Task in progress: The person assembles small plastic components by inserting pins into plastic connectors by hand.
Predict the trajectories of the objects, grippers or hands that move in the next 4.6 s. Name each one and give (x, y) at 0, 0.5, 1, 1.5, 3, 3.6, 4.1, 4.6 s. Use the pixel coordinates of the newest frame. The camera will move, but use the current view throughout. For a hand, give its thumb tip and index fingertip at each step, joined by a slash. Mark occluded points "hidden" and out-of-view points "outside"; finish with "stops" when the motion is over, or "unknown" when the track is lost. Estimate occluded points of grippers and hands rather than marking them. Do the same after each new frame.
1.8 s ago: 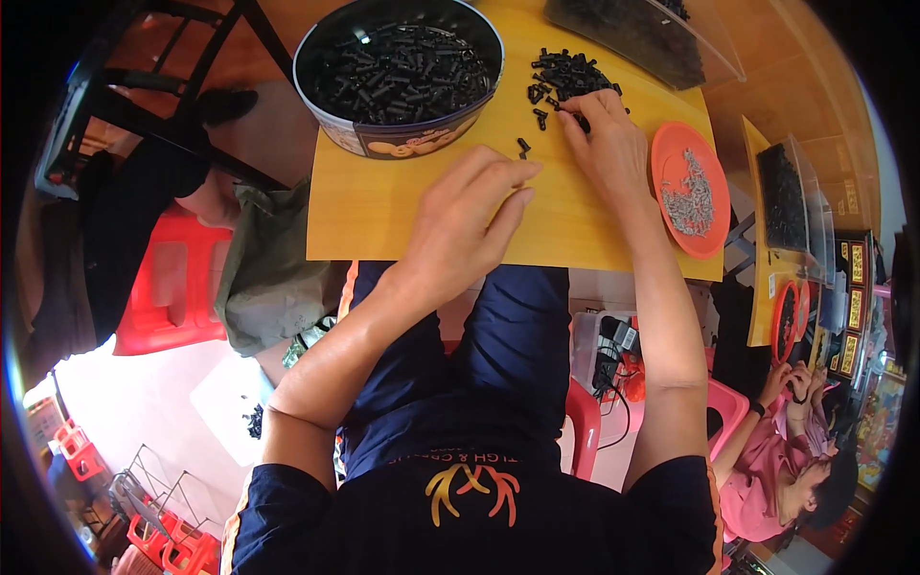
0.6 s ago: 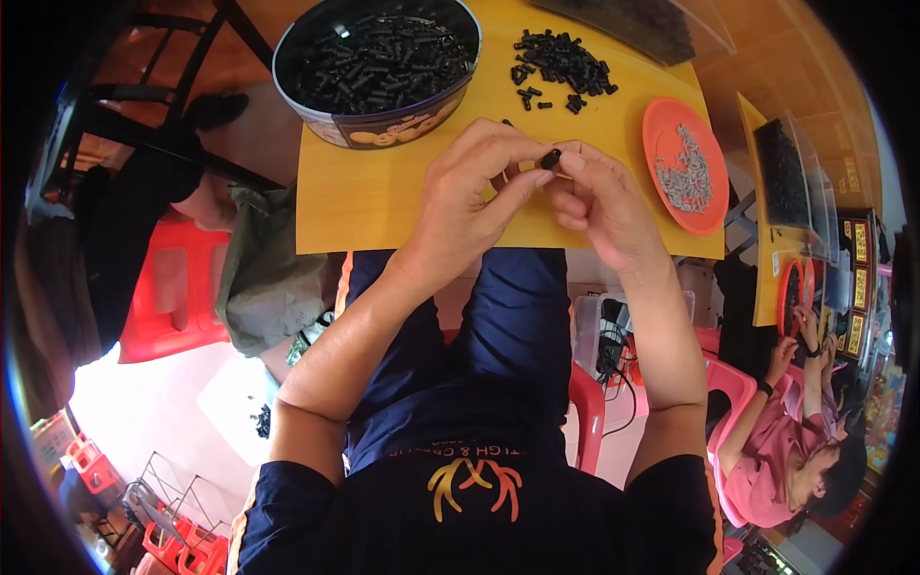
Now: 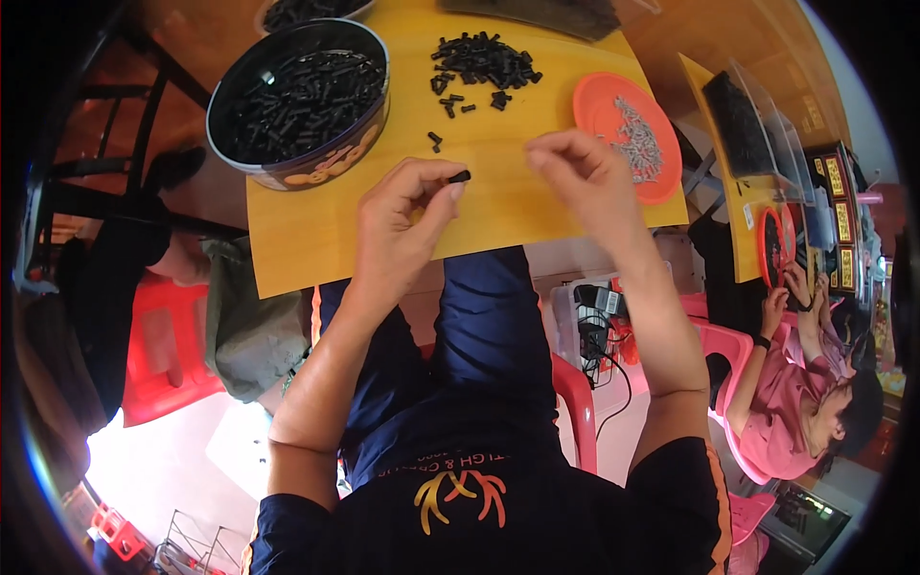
black plastic connector: (459, 177) (453, 178) (456, 178) (509, 151) (612, 148) (458, 203) (459, 194) (464, 196)
black plastic connector cap: hidden hidden hidden hidden hidden (469, 109) (472, 143) (475, 189)
left hand: (456, 189)/(459, 174) (452, 190)/(453, 171) (454, 192)/(454, 170) (510, 162)/(509, 146) (608, 158)/(613, 144) (458, 216)/(458, 200) (457, 210)/(456, 191) (465, 209)/(461, 193)
right hand: (540, 152)/(534, 149) (606, 134)/(607, 127) (626, 119)/(628, 120) (637, 122)/(622, 106) (630, 151)/(616, 103) (475, 114)/(474, 105) (491, 136)/(492, 126) (484, 191)/(480, 176)

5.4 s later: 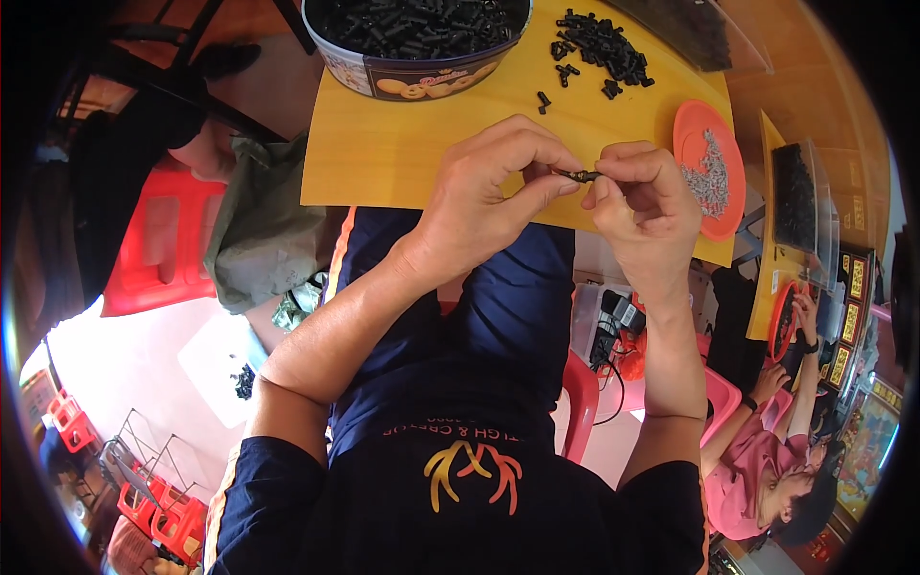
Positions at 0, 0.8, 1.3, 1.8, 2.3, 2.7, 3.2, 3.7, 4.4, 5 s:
black plastic connector: (569, 174) (581, 171) (593, 178) (596, 211) (561, 94) hidden hidden hidden hidden hidden
black plastic connector cap: (588, 175) (592, 170) (615, 187) (608, 212) (573, 97) hidden hidden hidden hidden hidden
black plastic connector: hidden hidden hidden hidden (619, 92) (605, 95) (593, 105) (586, 122) hidden hidden
black plastic connector: hidden hidden hidden hidden hidden hidden hidden (608, 94) (615, 100) (607, 118)
left hand: (564, 181)/(566, 166) (567, 177)/(575, 163) (579, 190)/(589, 167) (580, 221)/(601, 193) (539, 110)/(549, 79) (445, 32)/outside (569, 183)/(577, 167) unknown
right hand: (595, 183)/(604, 168) (605, 165)/(599, 163) (633, 177)/(572, 170) (628, 208)/(590, 191) (615, 132)/(590, 129) (615, 107)/(618, 93) (613, 110)/(614, 95) (621, 100)/(624, 91) (619, 108)/(625, 101) (613, 128)/(610, 115)

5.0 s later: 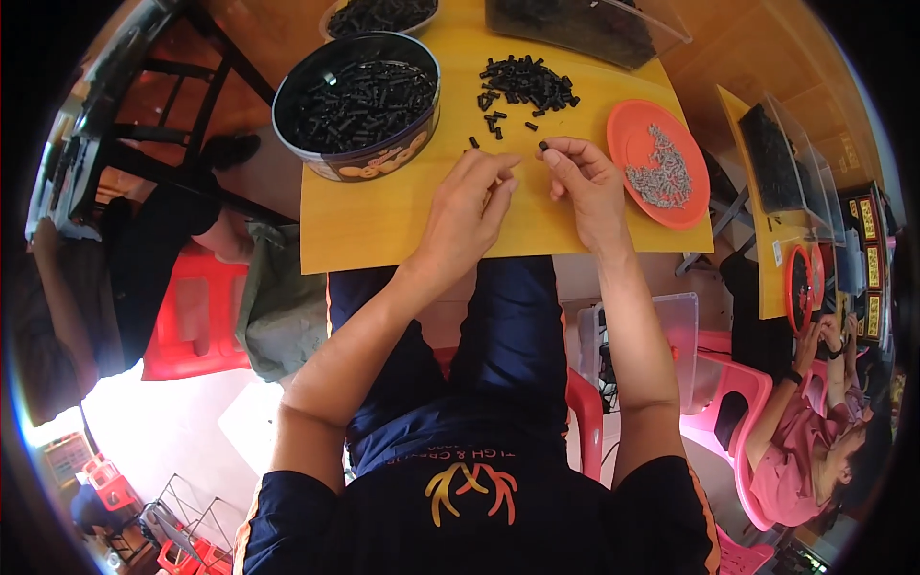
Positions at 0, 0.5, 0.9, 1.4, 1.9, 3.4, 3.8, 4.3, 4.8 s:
left hand: (513, 192)/(519, 163) (517, 179)/(519, 165) (528, 181)/(532, 169) (526, 181)/(530, 171) (528, 185)/(534, 173) (525, 201)/(533, 191) (530, 213)/(537, 203) (524, 223)/(529, 175) (514, 215)/(514, 163)
right hand: (550, 154)/(547, 143) (537, 157)/(540, 147) (543, 134)/(553, 119) (535, 106)/(529, 94) (534, 107)/(529, 97) (547, 138)/(547, 131) (530, 131)/(533, 125) (517, 119)/(511, 104) (515, 121)/(505, 100)

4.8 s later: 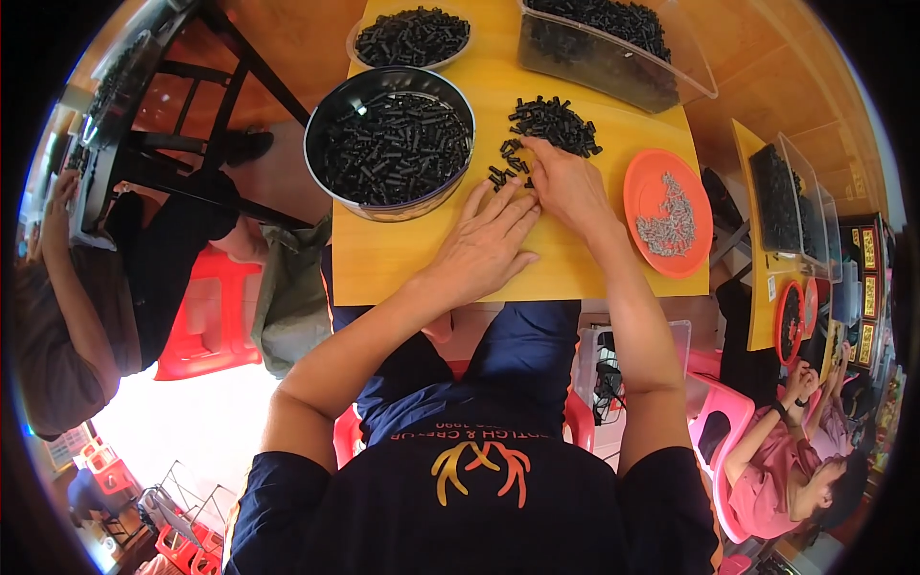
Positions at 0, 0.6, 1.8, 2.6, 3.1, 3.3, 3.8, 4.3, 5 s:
black plastic connector: hidden hidden (531, 218) (531, 240) (548, 239) (551, 247) (533, 243) (516, 239) (532, 250)
black plastic connector cap: hidden hidden (552, 203) (552, 203) (552, 203) (552, 203) (552, 203) (550, 218) (546, 245)
left hand: (530, 256)/(534, 207) (527, 251)/(539, 207) (527, 226)/(530, 211) (527, 250)/(529, 234) (544, 251)/(548, 234) (549, 257)/(552, 241) (537, 255)/(540, 242) (513, 251)/(516, 237) (530, 263)/(531, 246)
right hand: (537, 162)/(529, 138) (532, 145)/(533, 136) (559, 226)/(556, 216) (661, 204)/(662, 197) (582, 229)/(575, 214) (565, 246)/(560, 232) (552, 258)/(547, 241) (552, 198)/(553, 188) (552, 245)/(546, 234)

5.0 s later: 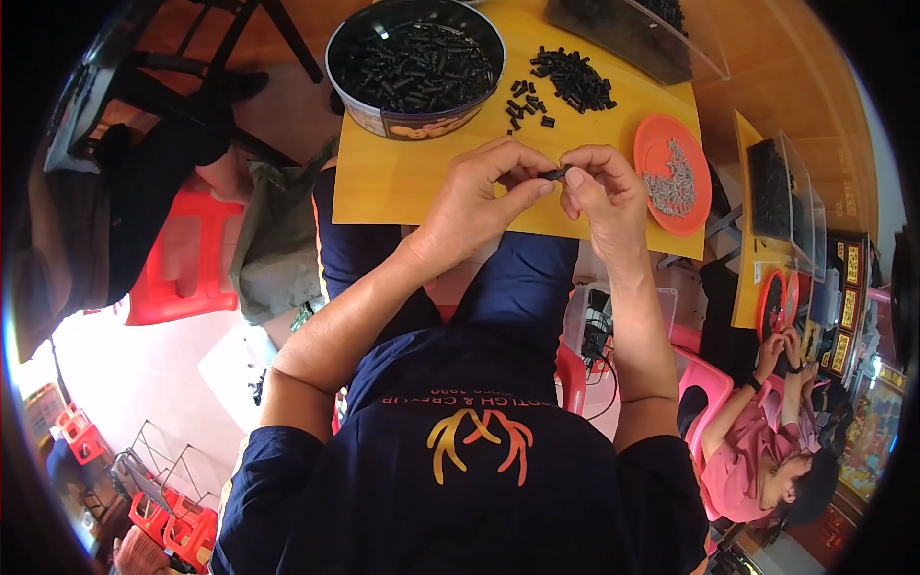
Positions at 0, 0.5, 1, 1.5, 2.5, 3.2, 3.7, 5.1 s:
black plastic connector: (549, 174) (553, 176) (562, 188) (561, 171) (562, 180) (571, 181) (574, 184) (583, 204)
black plastic connector cap: (563, 171) (567, 174) (572, 188) (572, 169) (577, 178) (583, 179) (585, 180) (597, 209)
left hand: (546, 187)/(548, 171) (553, 186)/(553, 172) (561, 198)/(563, 187) (559, 183)/(559, 173) (561, 187)/(561, 176) (569, 190)/(564, 177) (573, 195)/(565, 181) (576, 213)/(584, 196)
right hand: (570, 171)/(564, 162) (576, 181)/(580, 168) (590, 191)/(586, 182) (580, 177)/(576, 158) (580, 186)/(586, 172) (585, 186)/(593, 173) (585, 188)/(587, 177) (612, 198)/(566, 194)

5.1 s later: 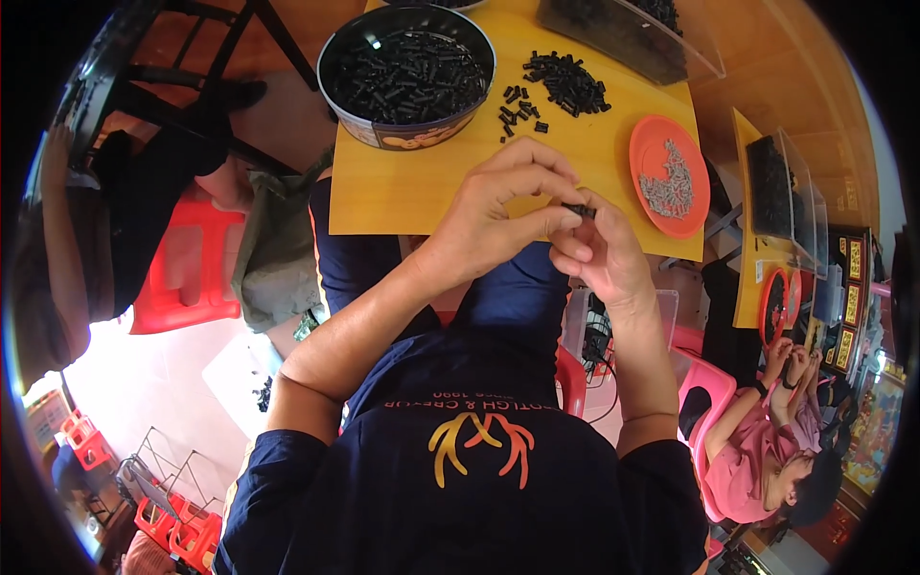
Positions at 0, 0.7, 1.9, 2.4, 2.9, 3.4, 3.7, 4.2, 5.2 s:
black plastic connector: hidden hidden (570, 139) (567, 180) (557, 197) (549, 200) (546, 196) (545, 195) (541, 187)
left hand: (567, 218)/(574, 201) (464, 112)/(468, 88) (537, 164)/(543, 147) (554, 182)/(555, 173) (552, 202)/(553, 193) (544, 205)/(543, 195) (541, 202)/(543, 191) (541, 200)/(543, 191) (535, 193)/(540, 182)
right hand: (603, 201)/(557, 199) (558, 157)/(542, 153) (572, 148)/(579, 136) (572, 192)/(573, 174) (641, 176)/(640, 170) (657, 166)/(662, 166) (657, 156)/(658, 152) (645, 166)/(648, 164) (554, 195)/(551, 178)

